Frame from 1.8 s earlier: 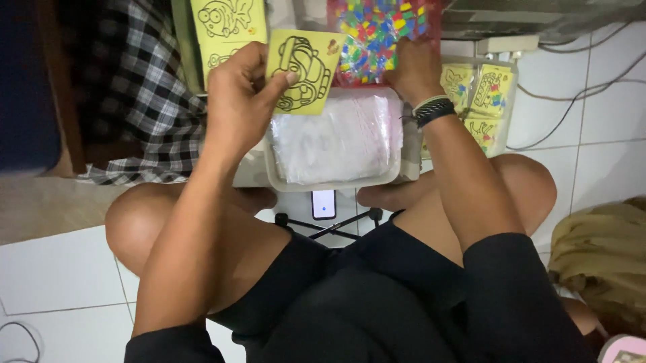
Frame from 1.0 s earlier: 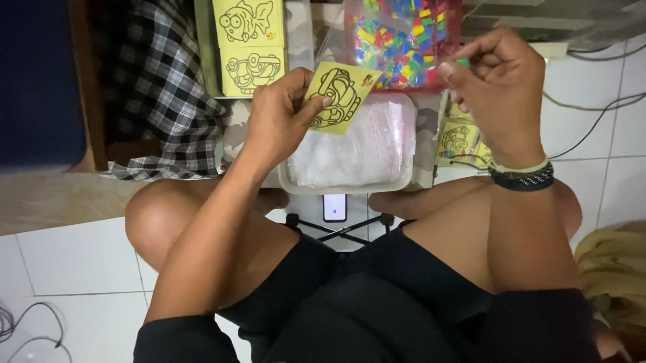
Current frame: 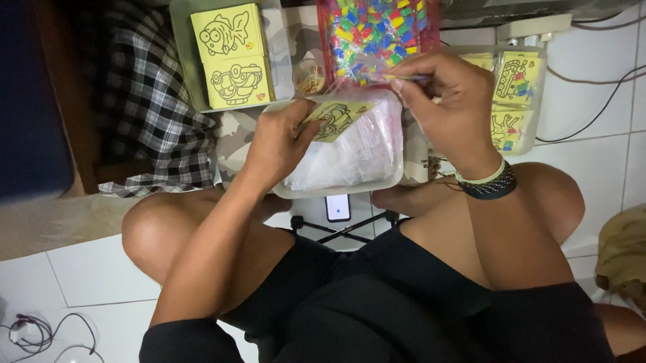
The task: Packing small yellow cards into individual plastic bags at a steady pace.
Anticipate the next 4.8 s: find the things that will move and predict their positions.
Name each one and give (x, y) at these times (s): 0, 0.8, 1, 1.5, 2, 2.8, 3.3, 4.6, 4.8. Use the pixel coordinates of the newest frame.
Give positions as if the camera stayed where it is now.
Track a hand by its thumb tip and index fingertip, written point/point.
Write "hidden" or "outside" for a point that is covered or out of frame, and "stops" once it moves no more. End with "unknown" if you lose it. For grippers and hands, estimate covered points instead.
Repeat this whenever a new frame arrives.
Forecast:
yellow card with car drawing: (335, 119) (341, 117) (338, 110) (337, 116) (233, 53) (243, 63) (288, 79) (335, 120) (332, 124)
clear plastic bag: (345, 101) (348, 93) (344, 86) (341, 98) (233, 51) (243, 61) (291, 67) (341, 105) (338, 110)
strip of colored packets: (402, 78) (357, 114) (357, 108) (357, 113) (249, 40) (251, 60) (294, 84) (338, 122) (339, 126)
wooden toothpick: hidden hidden hidden hidden hidden hidden (390, 21) (344, 102) (331, 115)
left hand: (316, 125)/(314, 114) (323, 122)/(318, 121) (321, 115)/(322, 111) (328, 129)/(327, 104) (220, 56)/(210, 68) (226, 70)/(219, 64) (270, 89)/(255, 95) (317, 128)/(310, 118) (319, 130)/(317, 118)
right hand: (397, 87)/(398, 74) (407, 79)/(417, 49) (398, 90)/(413, 45) (376, 95)/(374, 92) (337, 100)/(332, 82) (313, 76)/(314, 48) (418, 14)/(424, 12) (361, 91)/(362, 90) (344, 106)/(342, 107)

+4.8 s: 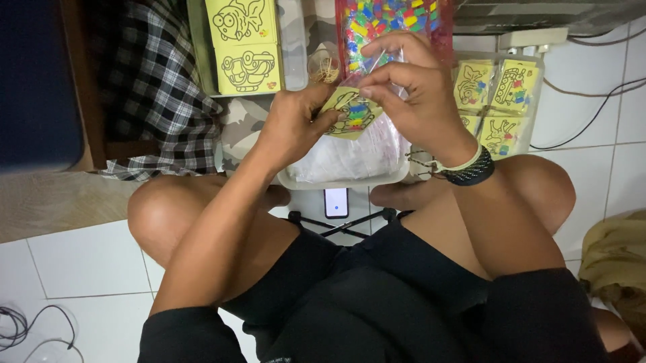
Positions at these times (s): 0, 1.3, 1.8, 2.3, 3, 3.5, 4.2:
yellow card with car drawing: (349, 112) (345, 99) (352, 98) (350, 108) (344, 118) (356, 120) (358, 110)
clear plastic bag: (358, 97) (348, 81) (357, 67) (356, 84) (345, 111) (356, 118) (358, 109)
strip of colored packets: (356, 115) hidden hidden (345, 127) (349, 137) (351, 142) (358, 142)
left hand: (336, 117)/(335, 105) (328, 82)/(334, 79) (334, 103)/(312, 31) (335, 100)/(341, 75) (325, 105)/(330, 96) (330, 112)/(335, 98) (321, 92)/(322, 89)
right hand: (366, 92)/(365, 93) (374, 81)/(379, 82) (391, 62)/(389, 79) (385, 89)/(422, 20) (369, 106)/(372, 99) (379, 99)/(382, 93) (380, 95)/(387, 95)

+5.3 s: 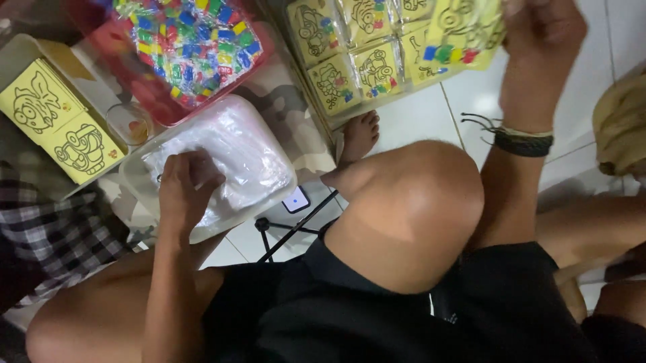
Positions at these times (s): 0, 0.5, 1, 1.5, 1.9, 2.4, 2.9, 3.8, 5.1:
yellow card with car drawing: (464, 30) (381, 65) (379, 77) stops
clear plastic bag: (464, 30) (381, 65) (379, 77) stops
strip of colored packets: (451, 55) (382, 89) (384, 89) hidden hidden hidden hidden hidden hidden
clear plastic bag: hidden hidden hidden (202, 174) (146, 191) (115, 195) (139, 170) outside outside
left hand: (219, 181)/(204, 159) (227, 178)/(209, 154) (223, 174)/(214, 162) (205, 178)/(202, 171) (140, 209)/(121, 204) (124, 211)/(127, 194) (157, 187)/(148, 173) outside outside
right hand: (511, 5)/(511, 7) (397, 66)/(402, 46) (396, 74)/(401, 61) unknown

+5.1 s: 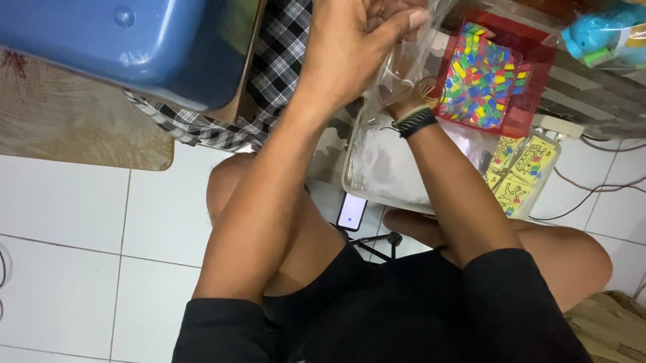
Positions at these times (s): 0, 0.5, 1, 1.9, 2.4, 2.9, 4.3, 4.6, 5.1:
clear plastic bag: (404, 55) (435, 49) (481, 109) (473, 133) (476, 132) (482, 128) (488, 131) (488, 128) (460, 83)
yellow card with car drawing: hidden (518, 83) (590, 101) (524, 120) (524, 119) (515, 121) (471, 141) (462, 142) (451, 85)
left hand: (414, 17)/(409, 7) (431, 48)/(434, 37) (471, 140)/(476, 134) (473, 155)/(478, 150) (474, 144)/(478, 142) (475, 141)/(476, 139) (466, 142)/(466, 137) (463, 142)/(465, 134) (446, 87)/(449, 76)
right hand: (372, 49)/(378, 23) (507, 116)/(568, 78) (561, 126)/outside (536, 135)/(589, 96) (555, 125)/(578, 98) (551, 126)/(572, 100) (505, 152)/(515, 124) (512, 140)/(527, 112) (558, 107)/(564, 99)

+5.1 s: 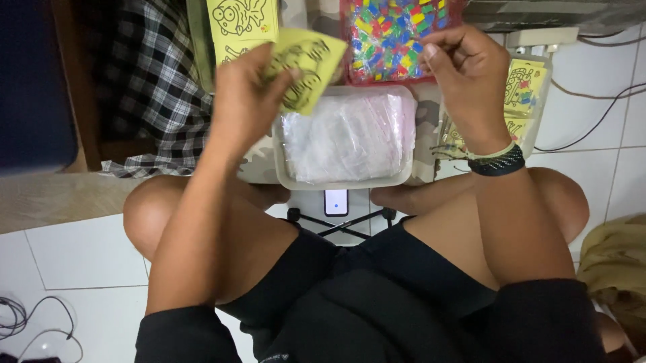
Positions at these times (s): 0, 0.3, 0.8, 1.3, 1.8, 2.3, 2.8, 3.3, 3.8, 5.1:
clear plastic bag: (306, 67) (262, 45) (249, 45) (246, 45) (275, 43) (367, 92) (374, 102) (365, 104) (311, 67) (334, 109)
yellow card with car drawing: (303, 71) (259, 49) (247, 50) (245, 48) (273, 52) (352, 112) (358, 119) (354, 122) (305, 85) (329, 135)
wooden toothpick: hidden hidden hidden hidden (378, 58) (415, 63) (381, 95) hidden hidden hidden
left hand: (293, 75)/(292, 64) (251, 54)/(244, 45) (235, 53)/(222, 38) (233, 54)/(215, 20) (260, 63)/(251, 51) (334, 116)/(332, 104) (349, 123)/(344, 118) (350, 127)/(349, 118) (300, 91)/(299, 78) (324, 139)/(322, 128)
right hand: (426, 52)/(425, 42) (382, 55)/(377, 48) (332, 51)/(329, 45) (333, 60)/(333, 40) (393, 50)/(395, 39) (429, 66)/(452, 57) (387, 93)/(391, 83) (374, 100)/(372, 94) (406, 52)/(399, 45) (449, 63)/(450, 55)

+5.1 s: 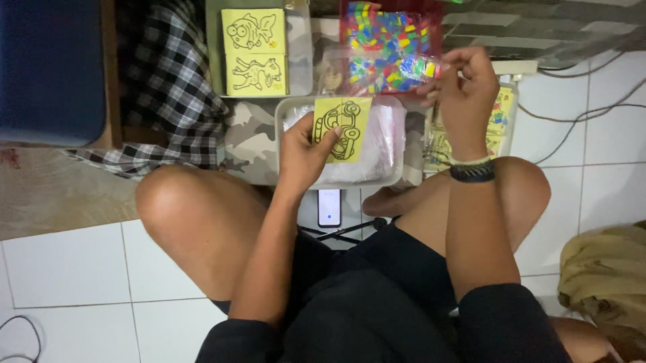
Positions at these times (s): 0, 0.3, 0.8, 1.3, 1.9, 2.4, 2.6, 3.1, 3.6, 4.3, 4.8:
clear plastic bag: (345, 106) (349, 111) (369, 124) (369, 121) (355, 114) (351, 117) (352, 121) (349, 132) (352, 131) (364, 128) (352, 120)
yellow card with car drawing: (340, 129) (343, 133) (362, 141) (361, 140) (347, 135) (346, 136) (347, 139) (349, 140) (353, 139) (358, 148) (347, 142)
strip of colored packets: (420, 69) (434, 70) (414, 72) (381, 117) (366, 119) (361, 126) (364, 128) hidden hidden (369, 157) (359, 153)
left hand: (336, 132)/(334, 123) (338, 136)/(335, 127) (356, 144)/(353, 140) (356, 143)/(356, 134) (345, 139)/(344, 132) (337, 133)/(341, 135) (337, 135)/(343, 128) (332, 128)/(348, 125) (338, 125)/(344, 120) (354, 143)/(362, 125) (338, 134)/(346, 118)
right hand: (444, 68)/(446, 60) (437, 83)/(451, 64) (412, 84)/(419, 75) (391, 108)/(385, 99) (392, 106)/(391, 94) (378, 109)/(369, 113) (377, 115)/(368, 115) (367, 121)/(361, 123) (368, 124)/(366, 125) (385, 117)/(383, 132) (374, 127)/(393, 84)

